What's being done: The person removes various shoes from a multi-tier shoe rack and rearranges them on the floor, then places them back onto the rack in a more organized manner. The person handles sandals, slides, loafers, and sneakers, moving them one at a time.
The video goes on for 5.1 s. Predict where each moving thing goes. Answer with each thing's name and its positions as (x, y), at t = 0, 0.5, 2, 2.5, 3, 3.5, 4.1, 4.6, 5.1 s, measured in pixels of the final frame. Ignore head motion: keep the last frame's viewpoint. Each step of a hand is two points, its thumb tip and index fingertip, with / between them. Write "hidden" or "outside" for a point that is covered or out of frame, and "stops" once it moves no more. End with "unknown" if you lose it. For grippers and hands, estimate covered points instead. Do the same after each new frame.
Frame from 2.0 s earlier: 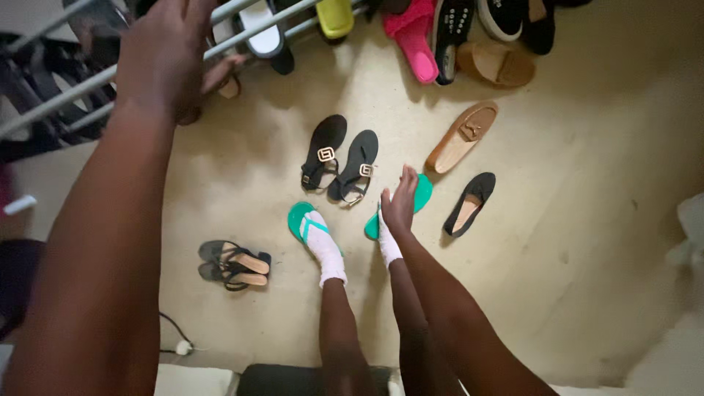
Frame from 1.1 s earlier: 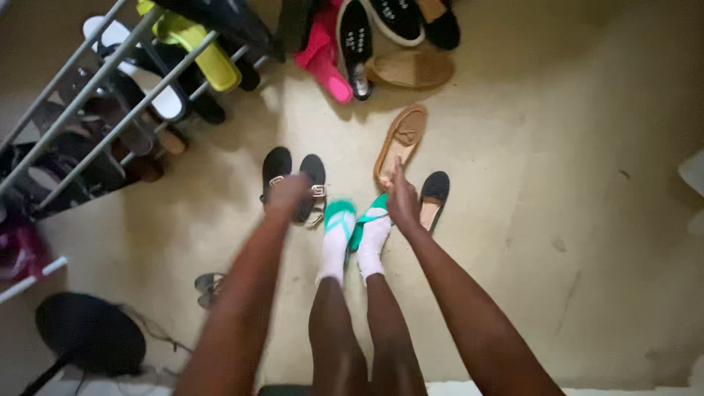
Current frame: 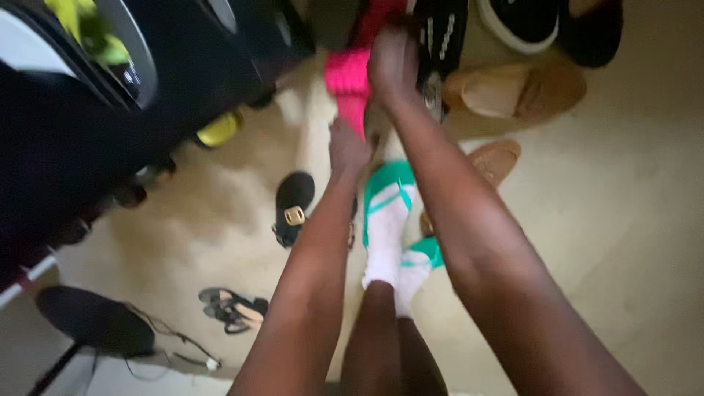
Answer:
pink braided slide: (350, 86) (336, 120) outside outside outside outside outside outside outside
pink braided slide: (377, 18) (367, 16) outside outside hidden hidden hidden hidden hidden
left hand: (374, 131)/(345, 118) (352, 161)/(349, 148) outside outside/(148, 370) (69, 364)/(40, 335) outside outside outside outside
right hand: (373, 37)/(391, 26) (360, 29)/(378, 16) outside outside (89, 355)/(86, 315) outside outside (16, 206)/outside (105, 298)/(106, 283)

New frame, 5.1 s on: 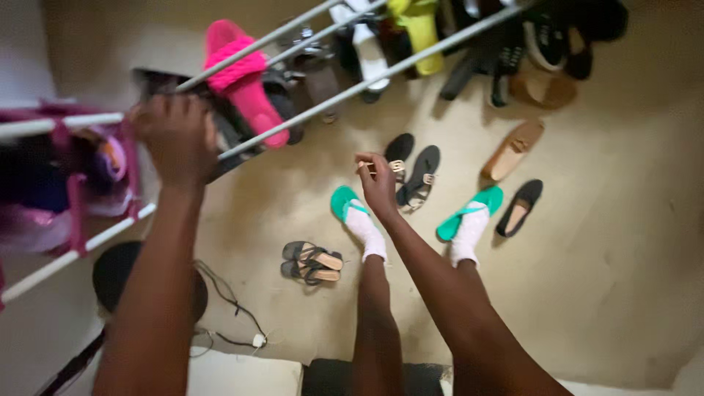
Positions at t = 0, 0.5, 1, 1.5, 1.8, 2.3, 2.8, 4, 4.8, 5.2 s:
black sandal with gold buckle: (397, 157) (397, 157) (397, 157) (397, 157) (397, 157) (397, 157) (461, 124) (599, 103) (522, 58) (467, 46)
black sandal with gold buckle: (420, 179) (420, 179) (420, 179) (420, 179) (420, 179) (420, 179) (491, 128) (629, 87) (537, 44) (478, 33)
left hand: (210, 122)/(201, 114) (418, 205)/(425, 188) (549, 167)/(559, 153) (565, 149)/(569, 138) (560, 167)/(554, 160) (475, 145)/(470, 141) (450, 140)/(442, 125) (589, 132)/(564, 121) (524, 88)/(502, 83) (478, 73)/(455, 70)
right hand: (361, 163)/(360, 155) (496, 164)/(484, 157) (661, 172)/(643, 164) (668, 155)/(656, 150) (597, 137)/(589, 134) (520, 129)/(519, 127) (470, 139)/(503, 137) (598, 111)/(578, 94) (527, 64)/(508, 53) (477, 53)/(471, 41)

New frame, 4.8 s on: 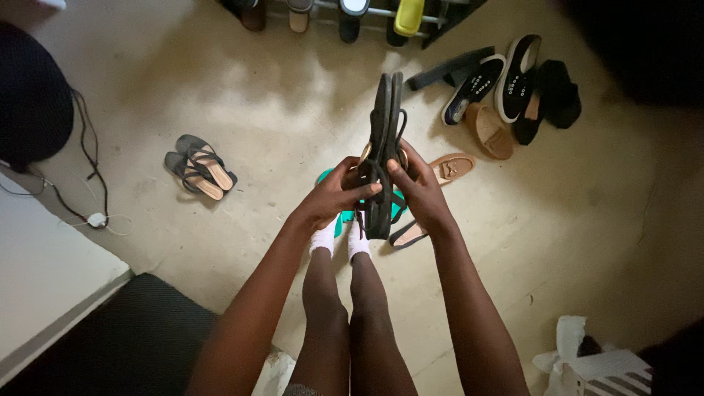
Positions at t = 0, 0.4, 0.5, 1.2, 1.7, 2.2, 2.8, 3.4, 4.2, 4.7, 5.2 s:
black sandal with gold buckle: (377, 154) (337, 98) (329, 92) (277, 64) (233, 5) outside outside outside outside outside outside
black sandal with gold buckle: (394, 148) (343, 81) (335, 75) (261, 37) hidden hidden hidden hidden hidden hidden hidden
left hand: (377, 186)/(372, 165) (351, 138)/(340, 117) (348, 132)/(335, 111) (313, 103)/(301, 92) (228, 31)/(225, 48) outside outside outside outside (260, 17)/outside (390, 162)/(387, 122)
right hand: (391, 162)/(389, 137) (354, 114)/(362, 98) (351, 105)/(360, 97) (282, 127)/(318, 88) (251, 63)/(269, 50) outside outside outside outside (299, 29)/(325, 15) (419, 166)/(435, 158)

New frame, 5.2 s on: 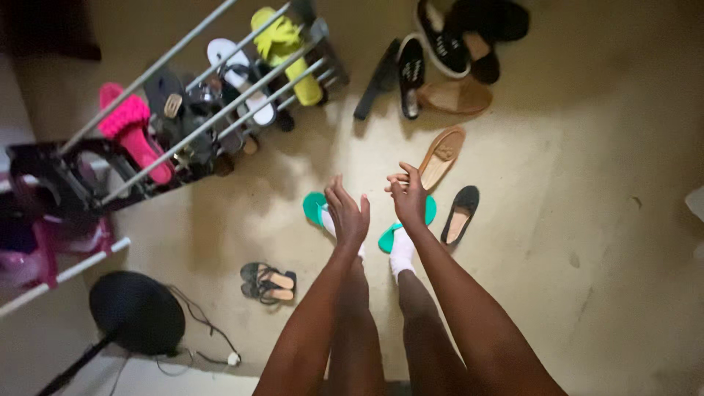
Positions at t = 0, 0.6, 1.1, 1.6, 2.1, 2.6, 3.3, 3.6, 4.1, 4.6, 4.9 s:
black thick-soled slide: (500, 19) (500, 19) (500, 19) (436, 86) (389, 161) (372, 177) (345, 171) (295, 169) (229, 93) (209, 67) (203, 72)
black thick-soled slide: (377, 80) (377, 80) (377, 80) (377, 80) (377, 80) (377, 80) (384, 126) (365, 160) (308, 105) (278, 52) (266, 52)
left hand: (364, 197)/(337, 173) (413, 189)/(399, 162) (409, 155)/(401, 129) (399, 155)/(392, 131) (384, 197)/(372, 171) (379, 193)/(352, 187) (354, 172)/(337, 182) (316, 180)/(289, 175) (277, 132)/(221, 114) (257, 89)/(196, 82) (266, 105)/(202, 95)
right hand: (391, 179)/(399, 163) (440, 178)/(450, 160) (443, 112)/(444, 103) (436, 109)/(438, 107) (406, 183)/(406, 178) (386, 115)/(407, 89) (383, 140)/(393, 135) (360, 158)/(369, 135) (295, 107)/(280, 64) (253, 58)/(245, 25) (268, 97)/(273, 48)

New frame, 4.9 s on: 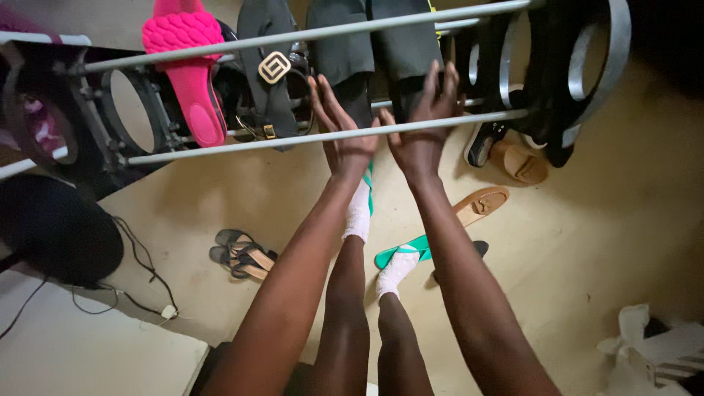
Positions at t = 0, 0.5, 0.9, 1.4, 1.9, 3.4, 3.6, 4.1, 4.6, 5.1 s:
black thick-soled slide: (341, 53) (350, 57) (350, 68) (350, 64) (346, 69) hidden hidden hidden hidden hidden
black thick-soled slide: (409, 49) (418, 58) (410, 69) (409, 65) (402, 71) hidden hidden hidden hidden hidden
black flat with bow: (468, 256) (468, 256) (468, 256) (468, 256) (468, 256) (468, 256) (468, 256) (468, 256) (448, 314) (425, 252)
left hand: (382, 115)/(319, 74) (381, 122)/(330, 81) (377, 123)/(332, 82) (378, 123)/(338, 82) (374, 125)/(335, 83) (521, 362)/(537, 338) (525, 364)/(541, 347) (497, 336)/(503, 324) (502, 329)/(498, 317) (494, 283)/(484, 277)
right hand: (389, 109)/(438, 63) (393, 136)/(421, 95) (382, 135)/(413, 97) (385, 138)/(414, 97) (387, 140)/(411, 99) (511, 354)/(544, 344) (516, 360)/(540, 356) (497, 334)/(502, 329) (511, 348)/(517, 348) (533, 254)/(541, 252)

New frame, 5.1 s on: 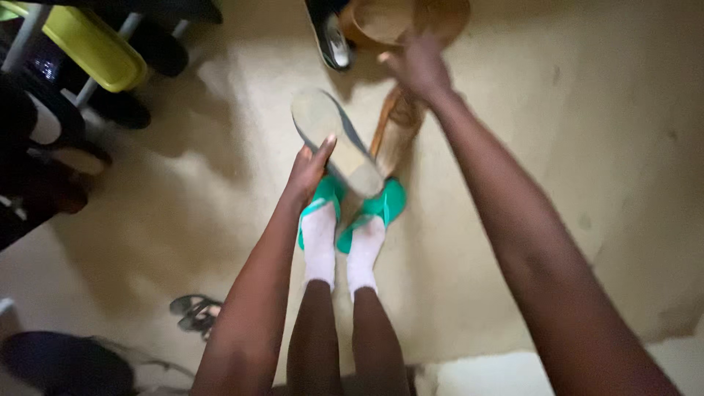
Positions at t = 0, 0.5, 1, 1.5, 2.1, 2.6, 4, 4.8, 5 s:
black flat with bow: (336, 143) (335, 190) (275, 148) (290, 175) (316, 93) (301, 146) (277, 145) (239, 99) (226, 91)
black flat with bow: hidden outside (266, 166) (66, 316) (66, 313) (102, 363) (33, 325) (41, 109) outside
left hand: (335, 139)/(337, 137) (305, 172)/(307, 168) (207, 205)/(199, 183) (67, 277)/(149, 235) (44, 319)/(99, 245) outside/(30, 259) outside outside outside
right hand: (385, 57)/(401, 46) outside (295, 174)/(272, 125) (43, 324)/(75, 247) outside/(101, 327) (132, 394)/(118, 341) (117, 358)/(91, 316) (94, 179)/(93, 156) (19, 171)/(39, 132)

